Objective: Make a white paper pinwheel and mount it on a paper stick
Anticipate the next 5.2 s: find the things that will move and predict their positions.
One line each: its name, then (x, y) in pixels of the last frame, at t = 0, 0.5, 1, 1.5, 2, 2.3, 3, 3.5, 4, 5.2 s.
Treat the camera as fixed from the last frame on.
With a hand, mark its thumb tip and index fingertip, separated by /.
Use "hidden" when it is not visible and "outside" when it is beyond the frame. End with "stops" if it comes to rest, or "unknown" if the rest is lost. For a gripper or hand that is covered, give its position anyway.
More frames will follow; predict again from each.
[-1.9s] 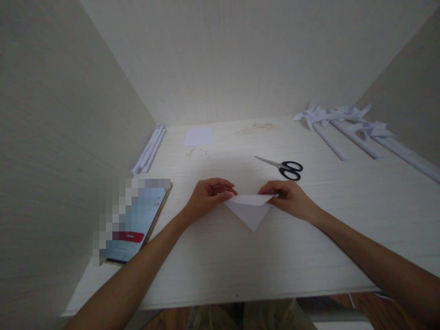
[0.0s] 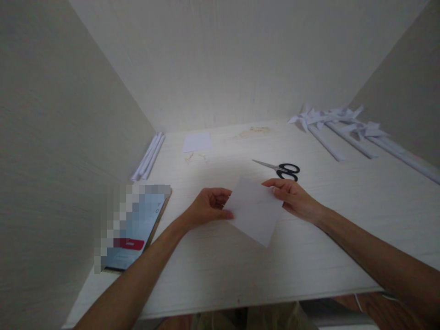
white paper square: (255, 210) (264, 209) (268, 208) (262, 205) (260, 191) (248, 186) (248, 188) (250, 187) (256, 190) (258, 190)
left hand: (237, 220)/(238, 201) (259, 230)/(251, 196) (264, 261)/(270, 218) (263, 249)/(263, 208) (257, 236)/(257, 204) (252, 230)/(249, 198) (248, 236)/(251, 203) (248, 236)/(251, 203) (244, 234)/(245, 202) (249, 235)/(246, 202)
right hand: (272, 191)/(259, 190) (263, 193)/(261, 193) (261, 191)/(255, 188) (263, 196)/(250, 185) (274, 185)/(261, 173) (259, 205)/(246, 188) (272, 204)/(246, 194) (278, 202)/(249, 190) (280, 198)/(253, 180) (276, 194)/(253, 176)

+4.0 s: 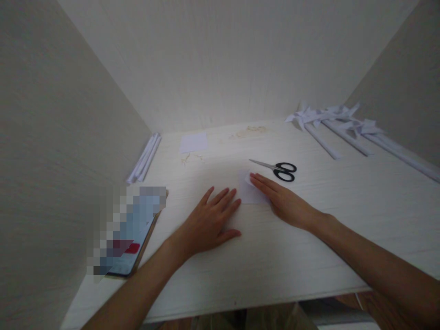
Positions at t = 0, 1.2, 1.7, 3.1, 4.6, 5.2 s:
right hand: (276, 198)/(250, 180) (273, 194)/(249, 176) (274, 200)/(245, 185) (264, 202)/(242, 197) (263, 204)/(240, 199) (264, 204)/(241, 200)

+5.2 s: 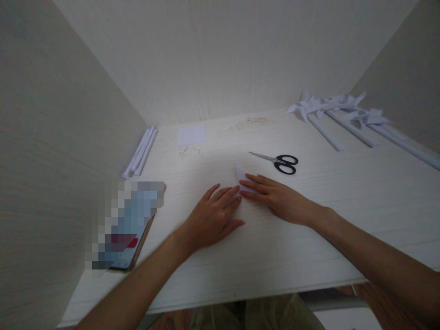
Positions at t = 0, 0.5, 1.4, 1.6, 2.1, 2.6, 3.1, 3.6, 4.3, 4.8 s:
left hand: (243, 223)/(242, 200) (243, 222)/(242, 199) (240, 219)/(242, 199) (239, 218)/(243, 199) (240, 216)/(241, 201) (240, 214)/(243, 199) (242, 211)/(244, 196) (243, 209)/(247, 197) stops
right hand: (263, 198)/(239, 194) (264, 198)/(240, 195) (263, 198)/(240, 195) (263, 198)/(240, 195) (264, 198)/(241, 192) (261, 203)/(240, 193) (259, 204)/(242, 192) (257, 202)/(245, 181) (233, 183)/(227, 167) (245, 193)/(238, 170)

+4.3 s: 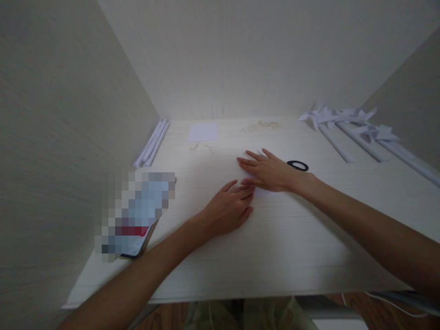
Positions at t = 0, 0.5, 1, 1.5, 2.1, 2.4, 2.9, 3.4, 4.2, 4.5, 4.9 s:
white paper square: (253, 183) (255, 182) (260, 183) (263, 181) (266, 184) (262, 184) (259, 184) (263, 184) (262, 185) (271, 188) (266, 187)
left hand: (252, 209)/(256, 198) (253, 207)/(256, 198) (251, 207)/(255, 199) (249, 208)/(256, 196) (272, 201)/(270, 180) (265, 195)/(260, 175) (242, 172)/(236, 153) (266, 199)/(264, 181) (257, 197)/(247, 176) (275, 204)/(268, 182) (262, 202)/(257, 179)
right hand: (244, 182)/(238, 166) (255, 193)/(248, 170) (289, 218)/(277, 185) (288, 213)/(282, 184) (276, 219)/(268, 187) (276, 218)/(268, 188) (278, 218)/(269, 188) (277, 218)/(267, 188) (276, 201)/(274, 180) unknown

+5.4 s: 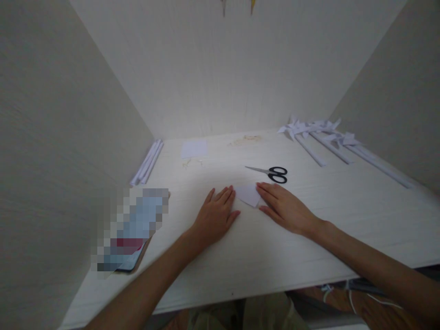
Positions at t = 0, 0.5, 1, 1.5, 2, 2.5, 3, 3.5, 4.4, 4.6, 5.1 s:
white paper square: (249, 194) (239, 196) (250, 193) (249, 196) (244, 197) (244, 197) (241, 180) (239, 179) (226, 172) stops
left hand: (239, 212)/(236, 192) (237, 210)/(236, 192) (235, 210)/(236, 192) (235, 209)/(236, 195) (235, 210)/(235, 195) (232, 206)/(229, 184) (237, 182)/(240, 186) (241, 183)/(241, 183) (232, 179)/(234, 183) stops
right hand: (259, 208)/(255, 190) (242, 213)/(237, 192) (270, 202)/(262, 186) (259, 201)/(257, 190) (247, 202)/(247, 190) (248, 201)/(249, 194) (244, 183)/(244, 187) (244, 183)/(248, 190) (263, 172)/(262, 176) (276, 168)/(277, 170) (274, 176)/(273, 170)

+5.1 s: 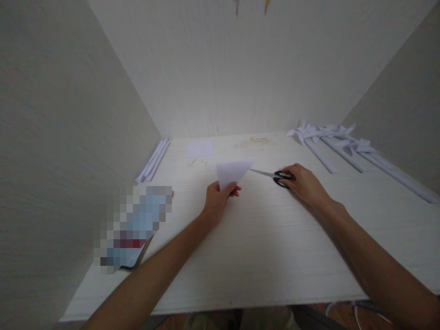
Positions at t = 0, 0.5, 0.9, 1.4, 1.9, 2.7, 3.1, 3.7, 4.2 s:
white paper square: (231, 173) (228, 172) (223, 169) stops
black-handled scissors: (274, 175) (276, 173) (266, 176) (259, 188) stops
left hand: (236, 183)/(237, 188) (235, 181)/(234, 184) (229, 178)/(228, 179) stops
right hand: (281, 180)/(280, 174) (284, 177)/(285, 177) (267, 188)/(271, 188) (262, 195)/(265, 199) (262, 196)/(264, 200) (262, 196)/(264, 201) stops

